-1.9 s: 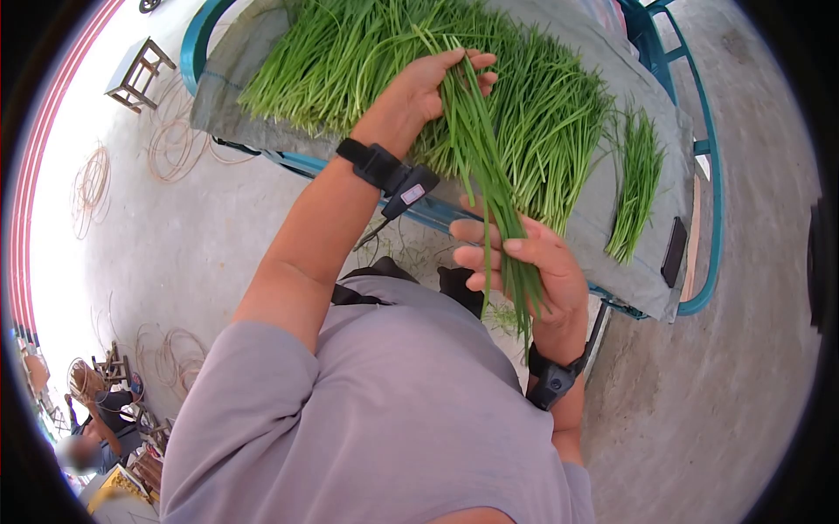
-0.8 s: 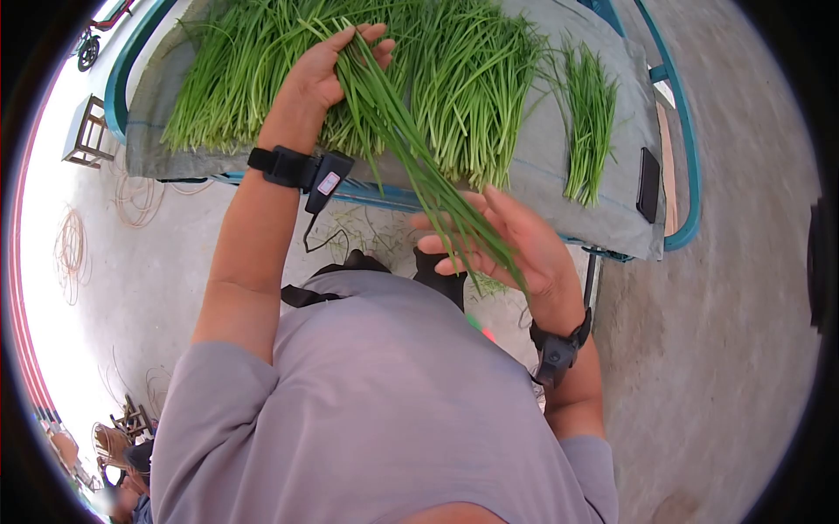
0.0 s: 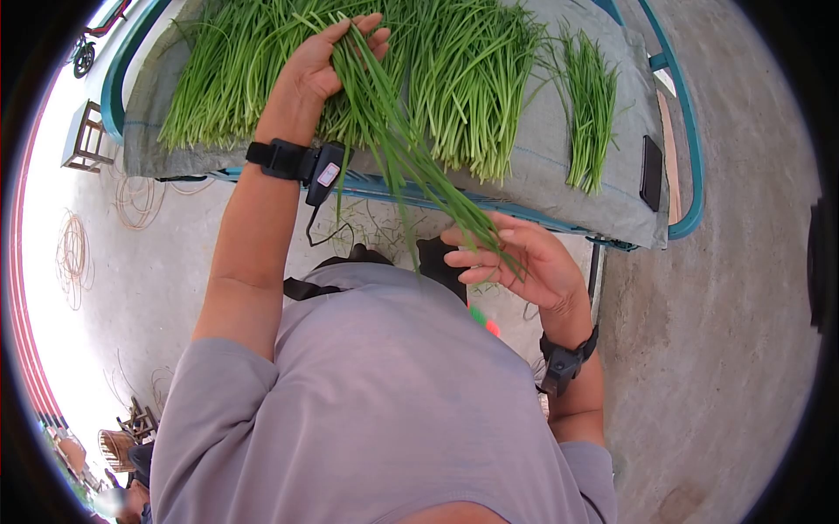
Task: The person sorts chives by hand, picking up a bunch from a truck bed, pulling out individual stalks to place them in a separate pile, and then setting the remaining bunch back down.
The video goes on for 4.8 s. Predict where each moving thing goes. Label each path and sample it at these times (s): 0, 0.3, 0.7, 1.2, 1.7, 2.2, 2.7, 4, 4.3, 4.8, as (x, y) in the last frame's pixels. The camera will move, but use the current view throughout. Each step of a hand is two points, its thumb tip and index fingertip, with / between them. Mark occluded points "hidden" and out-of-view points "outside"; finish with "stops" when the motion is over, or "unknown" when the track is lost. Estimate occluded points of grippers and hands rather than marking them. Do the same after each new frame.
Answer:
bunch of green chives: (391, 131) (389, 133) (390, 135) (391, 137) (388, 138) (389, 139) (387, 142) (410, 114) (430, 122) (435, 162)
left hand: (344, 20)/(364, 17) (339, 19)/(364, 15) (344, 20)/(365, 16) (344, 20)/(365, 18) (341, 22)/(364, 19) (345, 22)/(368, 20) (341, 25)/(362, 22) outside outside/(419, 14) (506, 90)/(509, 116)
right hand: (505, 229)/(463, 215) (505, 241)/(464, 221) (500, 238)/(463, 223) (495, 241)/(464, 223) (478, 252)/(459, 243) (469, 255)/(458, 255) (453, 279)/(449, 284) (513, 180)/(510, 104) (417, 180)/(421, 203) (529, 242)/(534, 199)

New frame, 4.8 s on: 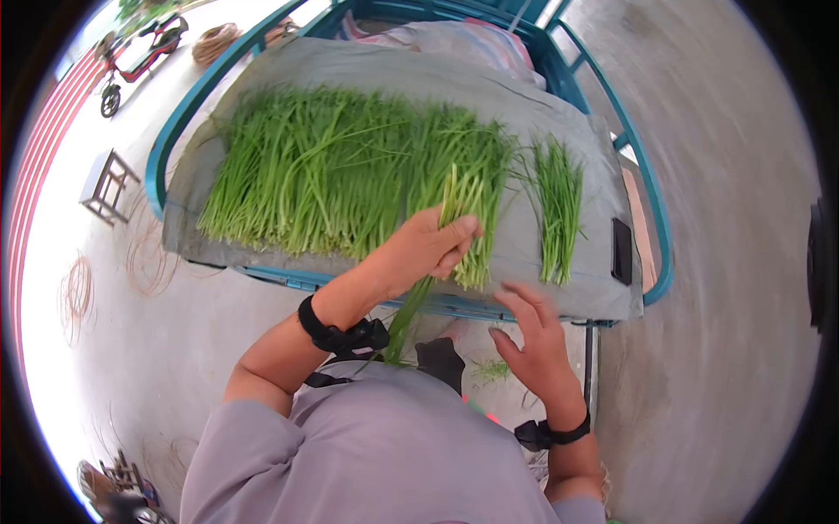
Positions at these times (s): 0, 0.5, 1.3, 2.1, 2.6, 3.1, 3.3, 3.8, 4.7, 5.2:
bunch of green chives: (426, 278) (411, 350) (578, 180) (559, 198) hidden hidden hidden hidden hidden hidden
thin bunch of green chives: hidden hidden hidden hidden (492, 212) (484, 228) (484, 240) (430, 265) (414, 301) (433, 296)
left hand: (473, 222)/(477, 240) (476, 336)/(468, 347) (404, 249)/(418, 261) (387, 230)/(385, 227) (414, 334)/(418, 332) (473, 281)/(481, 236) (485, 278)/(499, 253) (285, 260)/(327, 258) (440, 268)/(447, 278) (456, 270)/(467, 271)
right hand: (499, 330)/(498, 299) (481, 326)/(460, 296) (575, 230)/(567, 237) (555, 240)/(567, 249) (489, 230)/(487, 243) (491, 247)/(480, 253) (494, 246)/(480, 256) (540, 253)/(533, 258) (490, 262)/(492, 267) (505, 259)/(501, 260)

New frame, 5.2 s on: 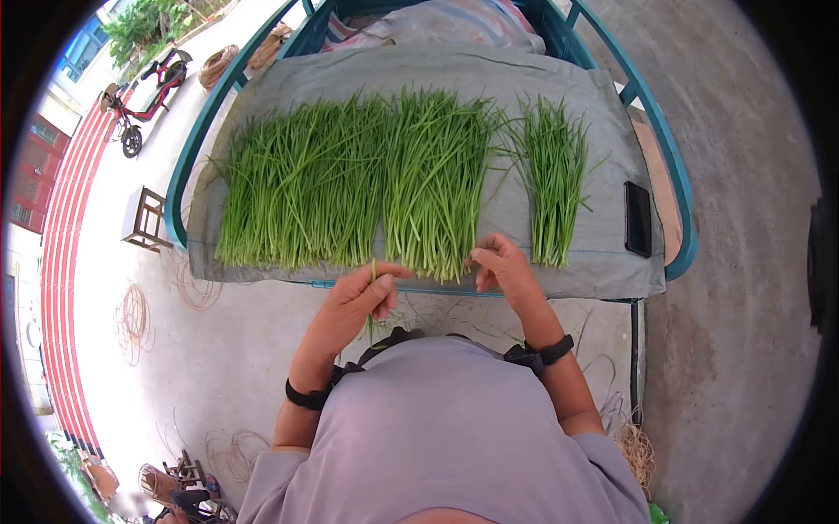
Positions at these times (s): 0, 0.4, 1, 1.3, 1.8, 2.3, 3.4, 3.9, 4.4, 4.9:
thin bunch of green chives: (372, 304) (410, 302) (447, 280) (438, 266) (406, 251) (321, 266) (350, 277) (337, 276) (323, 241) (319, 263)
left hand: (390, 278)/(409, 276) (441, 279)/(458, 252) (469, 272)/(482, 266) (436, 239)/(453, 236) (349, 201)/(372, 202) (219, 232)/(222, 233) (411, 286)/(424, 266) (400, 273)/(406, 262) (237, 204)/(251, 200) (206, 231)/(212, 225)
right hand: (476, 251)/(476, 250) (476, 281)/(472, 274) (463, 293)/(449, 246) (454, 274)/(436, 240) (465, 273)/(466, 291) (531, 291)/(526, 305) (423, 288)/(427, 294) (408, 272)/(407, 252) (450, 282)/(457, 297) (488, 291)/(485, 309)

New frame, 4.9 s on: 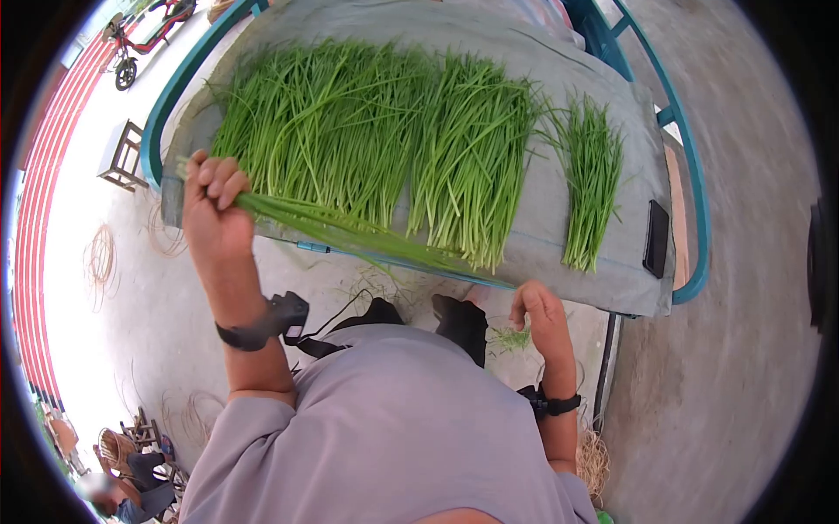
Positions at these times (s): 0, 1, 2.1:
thin bunch of green chives: (334, 225) (389, 239) (440, 245)
left hand: (189, 162)/(199, 154) (415, 251)/(427, 235) (457, 181)/(489, 188)
right hand: (528, 289)/(518, 307) (531, 276)/(538, 268) (468, 258)/(477, 270)

